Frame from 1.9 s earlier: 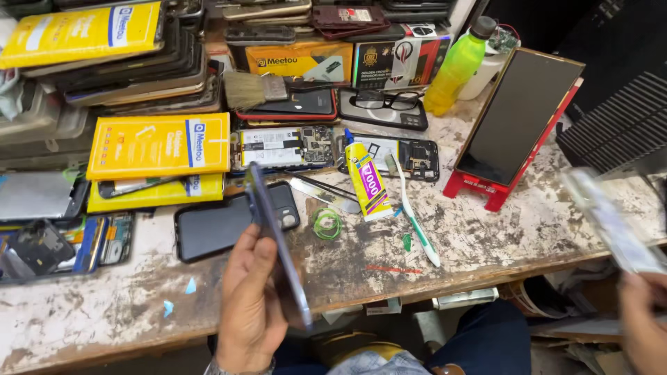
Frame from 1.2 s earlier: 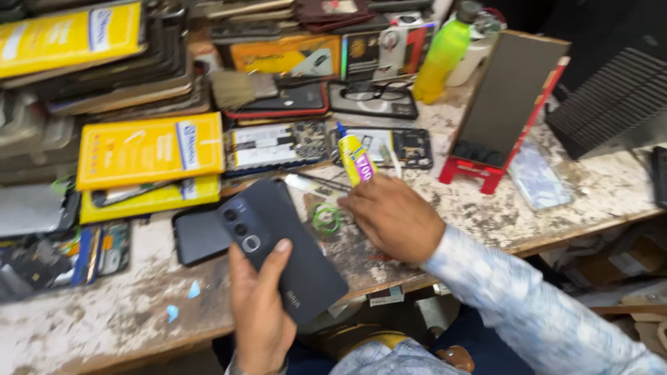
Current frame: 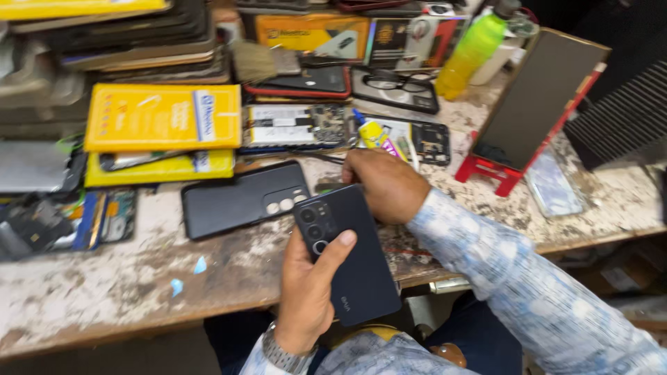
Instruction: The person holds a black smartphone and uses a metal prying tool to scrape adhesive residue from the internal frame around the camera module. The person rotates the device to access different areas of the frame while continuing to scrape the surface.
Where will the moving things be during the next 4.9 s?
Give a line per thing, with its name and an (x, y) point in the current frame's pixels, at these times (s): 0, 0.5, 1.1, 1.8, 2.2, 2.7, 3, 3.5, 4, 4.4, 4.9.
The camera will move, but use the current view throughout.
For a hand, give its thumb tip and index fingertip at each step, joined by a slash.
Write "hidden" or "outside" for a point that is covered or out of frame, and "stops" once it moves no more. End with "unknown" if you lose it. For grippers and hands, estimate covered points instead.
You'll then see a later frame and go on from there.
black Vivo smartphone: (347, 254) (349, 261) (351, 263) (351, 266) (350, 267) (350, 271) (352, 268) (352, 274) (320, 247) (317, 240) (317, 238)
dark phone back cover: (347, 254) (349, 261) (351, 263) (351, 266) (350, 267) (350, 271) (352, 268) (352, 274) (320, 247) (317, 240) (317, 238)
small flat metal pry tool: hidden (389, 193) (382, 199) (376, 197) (374, 199) (373, 200) (374, 202) (376, 206) (402, 258) (399, 263) (395, 253)
left hand: (348, 236)/(339, 210) (353, 240)/(350, 225) (357, 245)/(354, 233) (358, 248)/(355, 239) (357, 248)/(354, 242) (358, 250)/(354, 240) (360, 247)/(355, 239) (360, 252)/(357, 238) (307, 223)/(300, 200) (303, 222)/(291, 201) (307, 227)/(292, 206)
right hand: (344, 197)/(349, 180) (403, 195)/(397, 189) (389, 200)/(390, 192) (381, 203)/(385, 192) (382, 203)/(380, 196) (383, 205)/(382, 198) (377, 213)/(374, 198) (381, 201)/(378, 205) (415, 258)/(407, 251) (410, 265)/(411, 259) (403, 259)/(401, 251)

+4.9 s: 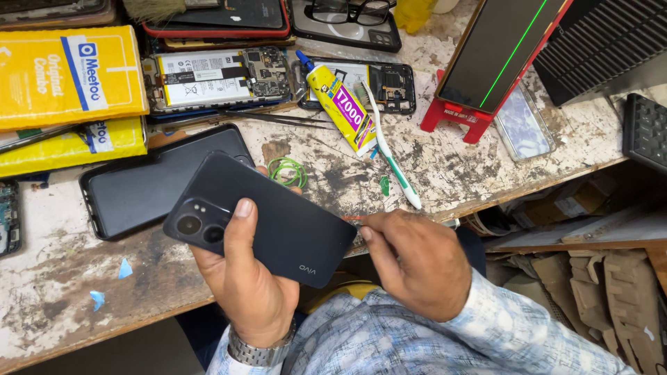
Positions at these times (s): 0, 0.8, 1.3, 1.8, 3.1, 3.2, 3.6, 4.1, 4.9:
black Vivo smartphone: (261, 219) (262, 222) (265, 230) (258, 231) (267, 226) (265, 228) (267, 224) (241, 212) (254, 236)
dark phone back cover: (261, 219) (262, 222) (265, 230) (258, 231) (267, 226) (265, 228) (267, 224) (241, 212) (254, 236)
small flat metal pry tool: (359, 228) (356, 240) (352, 250) (342, 237) (338, 235) (336, 239) (332, 230) hidden hidden
left hand: (247, 206)/(225, 179) (247, 202)/(225, 177) (253, 211)/(232, 180) (241, 208)/(223, 179) (256, 204)/(238, 173) (255, 204)/(237, 173) (252, 199)/(232, 169) (214, 188)/(197, 146) (135, 236)/(164, 133)
right hand: (367, 235)/(365, 225) (364, 241)/(364, 241) (361, 259)/(358, 247) (356, 241)/(350, 237) (347, 240)/(350, 235) (347, 244)/(345, 237) (340, 238)/(339, 232) (326, 250)/(324, 236) (325, 277)/(303, 263)

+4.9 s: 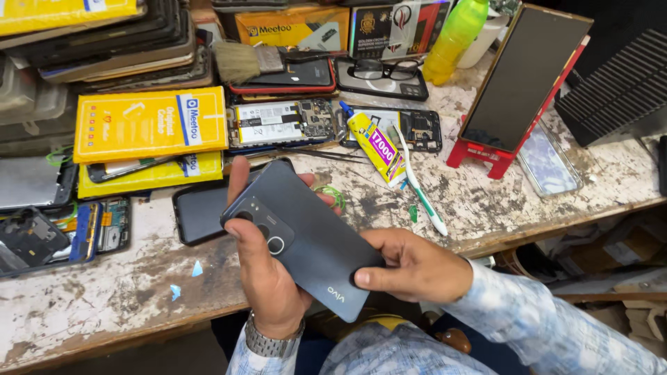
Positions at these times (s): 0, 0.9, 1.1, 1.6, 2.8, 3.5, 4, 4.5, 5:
black Vivo smartphone: (302, 240) (327, 259) (328, 259) (314, 249) (155, 298) (180, 292) (200, 292) (216, 296) (225, 267)
dark phone back cover: (302, 240) (329, 262) (332, 264) (330, 278) (226, 200) (294, 222) (312, 224) stops
black phone case: (208, 210) (208, 210) (208, 210) (208, 210) (209, 207) (285, 228) (299, 234) hidden hidden
left hand: (229, 226)/(243, 161) (255, 260)/(304, 195) (265, 267)/(308, 200) (249, 255)/(307, 198) outside/(51, 273) (64, 351)/(98, 256) (91, 346)/(125, 253) (114, 344)/(149, 257) (151, 277)/(179, 225)
right hand: (358, 279)/(340, 269) (342, 260)/(346, 240) (340, 251)/(348, 240) (343, 260)/(338, 242) (237, 230)/(238, 201) (299, 266)/(295, 210) (317, 212)/(318, 192) (200, 158)/(192, 144) outside

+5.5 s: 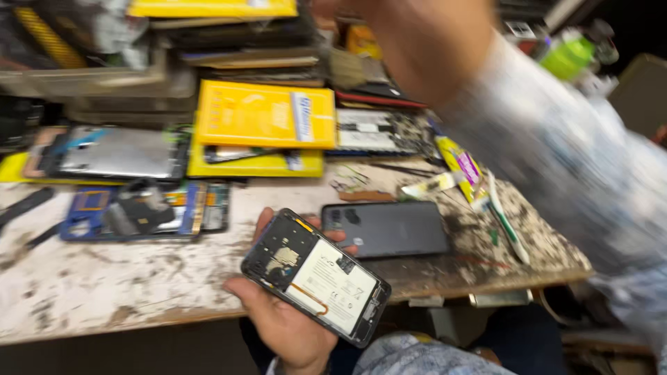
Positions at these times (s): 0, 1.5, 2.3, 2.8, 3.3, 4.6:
black Vivo smartphone: (316, 277) (413, 284) (415, 289) (420, 291) (419, 292) (419, 299)
gray precision screwdriver: hidden (473, 221) (476, 217) (479, 211) (462, 212) (471, 225)
left hand: (224, 285)/(269, 211) (360, 236)/(403, 201) (372, 240)/(409, 206) (380, 240)/(414, 207) (381, 237)/(413, 204) (377, 239)/(416, 211)
right hand: outside (480, 235)/(493, 221) (469, 243)/(479, 199) (471, 229)/(476, 177) (473, 212)/(467, 196) (480, 233)/(480, 219)

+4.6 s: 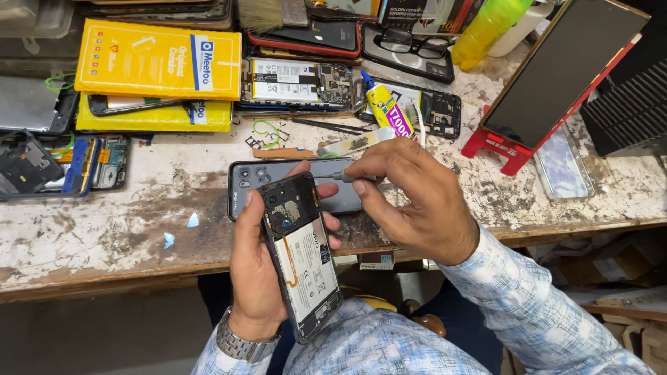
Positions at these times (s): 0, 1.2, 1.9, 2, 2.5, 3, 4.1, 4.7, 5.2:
black Vivo smartphone: (299, 256) (301, 259) (302, 260) (304, 260) (306, 262) (305, 258) (303, 259) (315, 266) (317, 265)
gray precision screwdriver: (349, 176) (349, 173) (333, 184) (331, 184) (335, 178) (334, 175) (330, 182) (355, 186) (326, 195)
left hand: (248, 193)/(307, 165) (249, 193)/(307, 164) (251, 195)/(300, 156) (251, 193)/(301, 157) (254, 195)/(304, 159) (251, 191)/(303, 155) (251, 189)/(301, 153) (265, 195)/(335, 183) (262, 192)/(310, 156)
right hand: (361, 185)/(357, 169) (361, 181)/(355, 165) (347, 194)/(345, 176) (343, 197)/(341, 176) (330, 205)/(335, 163) (338, 195)/(334, 156) (334, 190)/(335, 172) (362, 195)/(357, 179) (335, 211)/(332, 187)

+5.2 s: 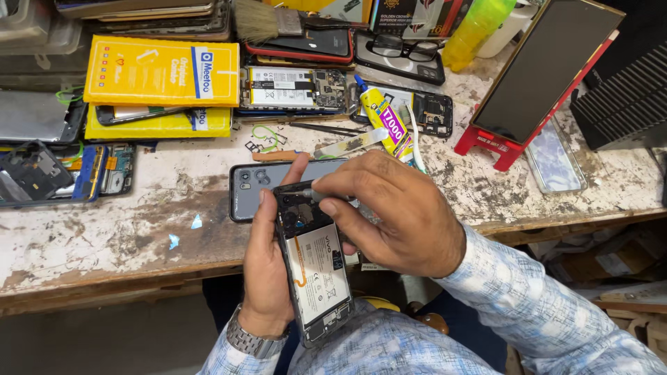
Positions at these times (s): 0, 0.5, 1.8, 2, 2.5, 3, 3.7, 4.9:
gray precision screwdriver: (318, 193) (315, 192) (322, 182) (326, 178) (326, 176) (329, 182) (365, 183) (323, 207)
left hand: (258, 193)/(304, 158) (260, 194)/(306, 158) (264, 185)/(314, 154) (261, 184)/(311, 153) (261, 184)/(311, 153) (259, 183)/(307, 152) (261, 190)/(333, 180) (265, 191)/(315, 157)
right hand: (327, 208)/(323, 184) (320, 206)/(322, 183) (327, 184)/(311, 153) (327, 184)/(320, 145) (328, 175)/(323, 149) (334, 197)/(331, 176) (372, 195)/(367, 181) (326, 214)/(321, 189)

